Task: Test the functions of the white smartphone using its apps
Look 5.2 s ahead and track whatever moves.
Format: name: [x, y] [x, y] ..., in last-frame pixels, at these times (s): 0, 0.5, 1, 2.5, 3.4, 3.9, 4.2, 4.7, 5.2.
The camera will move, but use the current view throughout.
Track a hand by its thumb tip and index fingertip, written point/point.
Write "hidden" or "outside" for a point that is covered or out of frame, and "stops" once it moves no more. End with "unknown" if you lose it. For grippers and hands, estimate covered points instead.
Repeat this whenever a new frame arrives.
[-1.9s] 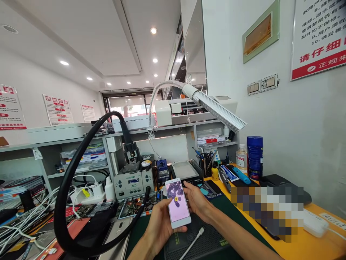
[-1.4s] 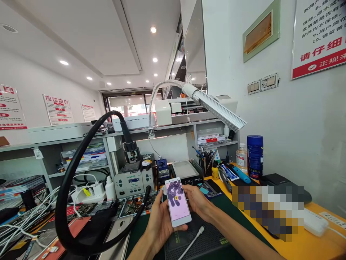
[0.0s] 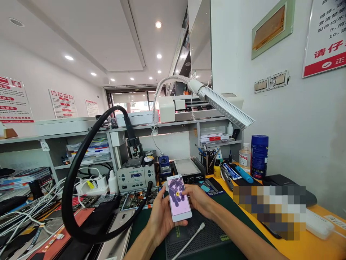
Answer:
left hand: [168, 186]/[183, 194] [174, 190]/[183, 195] [182, 206]/[182, 198] [169, 185]/[184, 194] [170, 186]/[185, 193] [171, 186]/[186, 193] stops
right hand: [181, 193]/[176, 192] [182, 182]/[176, 192] [182, 182]/[176, 192] [184, 179]/[175, 191] [183, 183]/[178, 191] [185, 176]/[176, 191] [179, 191]/[177, 193] [177, 192]/[177, 192] [179, 184]/[177, 194]

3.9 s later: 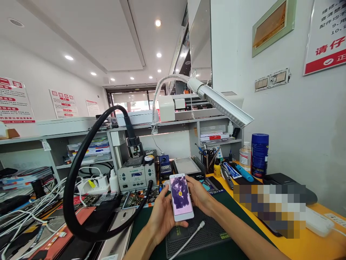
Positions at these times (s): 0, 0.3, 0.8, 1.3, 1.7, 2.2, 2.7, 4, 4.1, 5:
white smartphone: [181, 197] [181, 197] [182, 199] [183, 200] [184, 200] [176, 192] stops
left hand: [171, 185]/[186, 191] [171, 184]/[185, 191] [172, 186]/[186, 192] [172, 186]/[187, 193] [174, 188]/[188, 194] [162, 182]/[180, 188] [163, 182]/[182, 188] [173, 187]/[183, 189] [169, 185]/[182, 189] [164, 183]/[180, 189]
right hand: [185, 174]/[176, 189] [179, 190]/[177, 191] [177, 190]/[177, 191] [179, 183]/[177, 192] [187, 173]/[181, 192] [184, 199]/[174, 190] [181, 179]/[174, 188] [181, 188]/[175, 187] [181, 186]/[175, 188] [185, 209]/[172, 188]

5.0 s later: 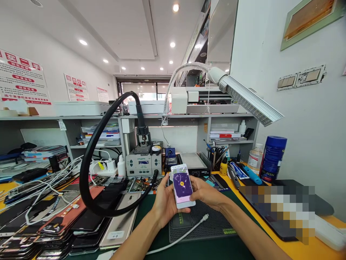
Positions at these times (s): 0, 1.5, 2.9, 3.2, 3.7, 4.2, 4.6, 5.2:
right hand: [192, 201]/[179, 179] [190, 199]/[178, 180] [190, 201]/[177, 179] [187, 188]/[178, 179] [188, 185]/[178, 178] stops

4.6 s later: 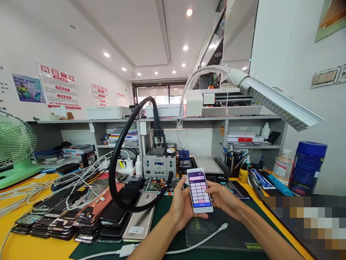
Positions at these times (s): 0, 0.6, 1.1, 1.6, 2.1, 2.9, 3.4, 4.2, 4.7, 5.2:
right hand: [205, 189]/[195, 182] [204, 189]/[194, 181] [205, 189]/[194, 182] [206, 190]/[195, 184] [204, 188]/[194, 183] [207, 193]/[195, 184] [206, 197]/[194, 184] [205, 193]/[194, 184] [205, 193]/[194, 185] [210, 197]/[195, 186]

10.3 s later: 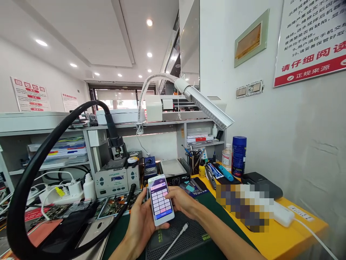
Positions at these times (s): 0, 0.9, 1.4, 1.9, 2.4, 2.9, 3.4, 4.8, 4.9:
right hand: [165, 198]/[157, 196] [165, 198]/[156, 194] [164, 195]/[156, 193] [163, 191]/[156, 194] [165, 182]/[155, 193] [164, 184]/[155, 193] [164, 194]/[156, 193] [165, 186]/[157, 194] [165, 186]/[157, 194]

